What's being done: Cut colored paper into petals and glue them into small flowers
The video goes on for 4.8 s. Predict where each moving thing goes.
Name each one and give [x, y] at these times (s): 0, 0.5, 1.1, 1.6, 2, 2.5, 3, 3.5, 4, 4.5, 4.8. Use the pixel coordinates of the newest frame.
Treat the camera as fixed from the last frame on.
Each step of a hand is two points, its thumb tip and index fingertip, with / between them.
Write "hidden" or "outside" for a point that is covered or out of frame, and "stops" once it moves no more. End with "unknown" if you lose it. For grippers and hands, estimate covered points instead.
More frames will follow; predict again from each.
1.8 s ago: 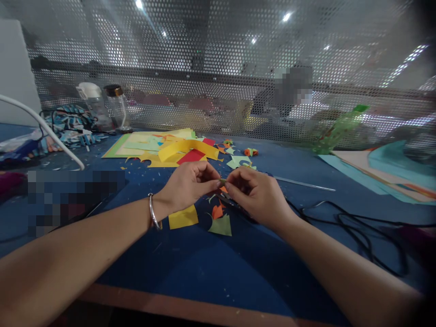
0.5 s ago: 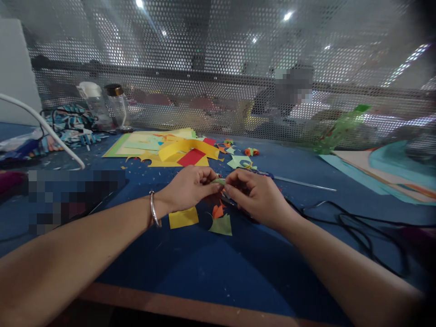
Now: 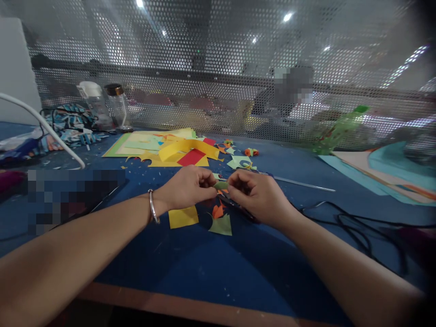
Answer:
small green paper cone: [221, 185] [225, 189] [222, 184] [223, 185] [215, 177] [218, 175] [226, 183] [225, 179] [224, 184] [226, 177] [228, 178]
left hand: [215, 194]/[211, 196] [221, 195]/[218, 198] [225, 191]/[216, 193] [226, 192]/[223, 193] [223, 177]/[217, 179] [227, 178]/[220, 180] [233, 185]/[231, 183] [230, 185]/[229, 185] [222, 187]/[225, 188] [229, 180]/[226, 179] [233, 182]/[229, 179]
right hand: [229, 191]/[231, 194] [227, 194]/[230, 198] [233, 188]/[233, 191] [230, 188]/[231, 193] [227, 187]/[225, 184] [226, 189]/[223, 191] [229, 182]/[229, 183] [228, 183]/[229, 180] [227, 186]/[227, 186] [227, 178]/[230, 183] [227, 177]/[232, 185]

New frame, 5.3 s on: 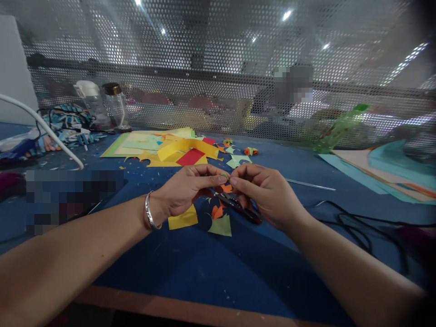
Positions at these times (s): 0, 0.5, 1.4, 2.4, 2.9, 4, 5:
small green paper cone: [228, 179] [218, 172] [221, 176] [217, 170] [221, 171] [220, 172] [215, 167]
thin blue paintbrush: hidden [257, 210] [261, 208] [266, 160] [297, 152] [290, 155] [270, 164]
left hand: [230, 179]/[225, 180] [222, 174]/[219, 175] [225, 179]/[222, 178] [221, 172]/[217, 173] [224, 171]/[218, 176] [224, 173]/[218, 177] [219, 164]/[213, 168]
right hand: [228, 179]/[232, 183] [243, 193]/[243, 196] [252, 203]/[252, 201] [258, 164]/[259, 164] [270, 160]/[274, 156] [264, 162]/[267, 159] [248, 165]/[240, 171]

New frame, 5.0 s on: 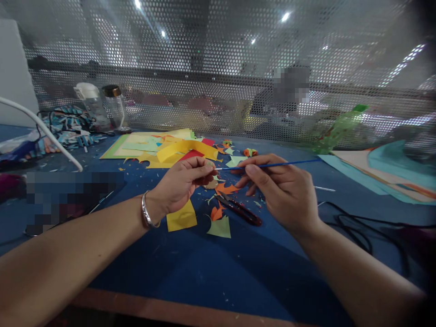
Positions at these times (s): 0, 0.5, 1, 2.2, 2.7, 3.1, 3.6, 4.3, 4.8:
small green paper cone: [213, 169] [211, 168] [211, 173] [223, 189] [224, 190] [224, 188] stops
orange paper petals: [216, 213] [216, 213] [216, 213] [216, 213] [216, 213] [217, 213] [218, 192] stops
thin blue paintbrush: [268, 165] [263, 168] [251, 187] hidden [252, 211] stops
left hand: [217, 166]/[212, 170] [215, 164]/[209, 169] [216, 173]/[210, 176] [227, 197]/[221, 201] [228, 197]/[220, 202] [224, 219]/[216, 211] [215, 196]/[216, 198] [230, 190]/[219, 177] [222, 192]/[214, 168]
right hand: [246, 167]/[238, 173] [245, 166]/[238, 172] [244, 174]/[263, 185] [226, 184]/[227, 190] [225, 185]/[229, 192] [229, 186]/[230, 192] [231, 183]/[232, 189] [231, 186]/[230, 190] [228, 183]/[227, 190]

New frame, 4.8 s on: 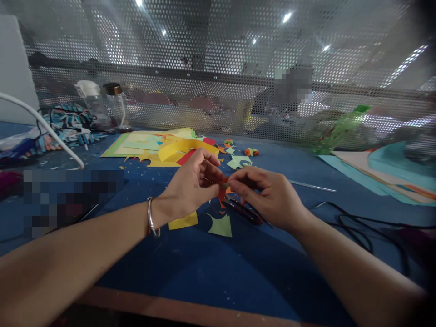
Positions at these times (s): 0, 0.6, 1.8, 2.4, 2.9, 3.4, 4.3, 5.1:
small green paper cone: [224, 185] [226, 185] hidden hidden [221, 186] [205, 172] stops
orange paper petals: [222, 193] [223, 194] [221, 192] [224, 189] [218, 191] [201, 171] stops
blue hot glue gun: hidden hidden hidden hidden hidden [259, 176] [274, 158] [282, 143]
left hand: [224, 191]/[216, 167] [227, 191]/[220, 168] [223, 186]/[223, 183] [230, 189]/[219, 174] [218, 186]/[211, 175] [203, 171]/[196, 165] [201, 170]/[194, 164] [203, 173]/[194, 165]
right hand: [230, 182]/[229, 188] [233, 183]/[230, 180] [230, 186]/[226, 185] [232, 187]/[230, 188] [228, 188]/[228, 191] [259, 182]/[268, 185] [270, 166]/[277, 169] [277, 159]/[273, 155]

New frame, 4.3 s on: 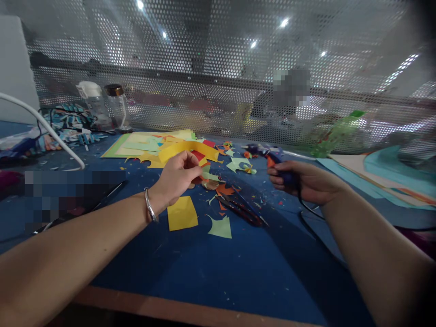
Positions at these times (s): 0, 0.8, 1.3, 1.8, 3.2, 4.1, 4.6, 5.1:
small green paper cone: [205, 170] [207, 171] [206, 169] [208, 173] [209, 176] [208, 175] [210, 175] [215, 182]
orange paper petals: [200, 171] [203, 172] [202, 170] [204, 170] [206, 172] [205, 171] [206, 173] [209, 183]
blue hot glue gun: [275, 160] [283, 146] [287, 150] [253, 169] [251, 174] [251, 173] [256, 170] [259, 181]
left hand: [203, 171]/[197, 165] [206, 175]/[196, 166] [204, 171]/[195, 165] [207, 171]/[197, 166] [210, 174]/[201, 170] [208, 173]/[199, 168] [207, 176]/[209, 172] [209, 178]/[214, 180]
right hand: [272, 168]/[277, 171] [279, 161]/[275, 158] [274, 165]/[273, 166] [244, 183]/[247, 189] [245, 185]/[259, 194] [245, 184]/[249, 190] [248, 180]/[263, 192] [255, 174]/[273, 188]

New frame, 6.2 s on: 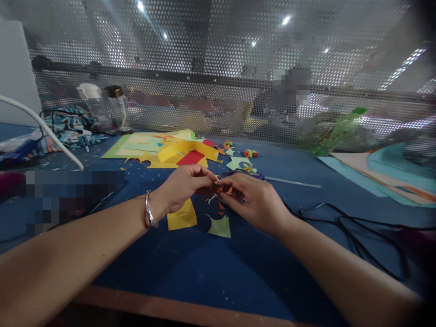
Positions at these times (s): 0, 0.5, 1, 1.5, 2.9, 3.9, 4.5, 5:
small green paper cone: [217, 183] [217, 183] [218, 184] [217, 188] [209, 180] [214, 185] [212, 214] [212, 214]
orange paper petals: [214, 186] [214, 185] [214, 185] [214, 186] [208, 176] [210, 180] [205, 214] [205, 214]
left hand: [215, 184]/[216, 182] [214, 187]/[214, 183] [217, 189]/[219, 181] [215, 195]/[220, 180] [210, 180]/[206, 168] [212, 191]/[213, 172] [209, 207]/[217, 201] [227, 194]/[227, 187]
right hand: [222, 192]/[217, 188] [221, 191]/[217, 189] [221, 192]/[218, 197] [220, 192]/[219, 199] [234, 178]/[234, 183] [222, 190]/[218, 193] [231, 178]/[239, 193] [222, 186]/[233, 201]

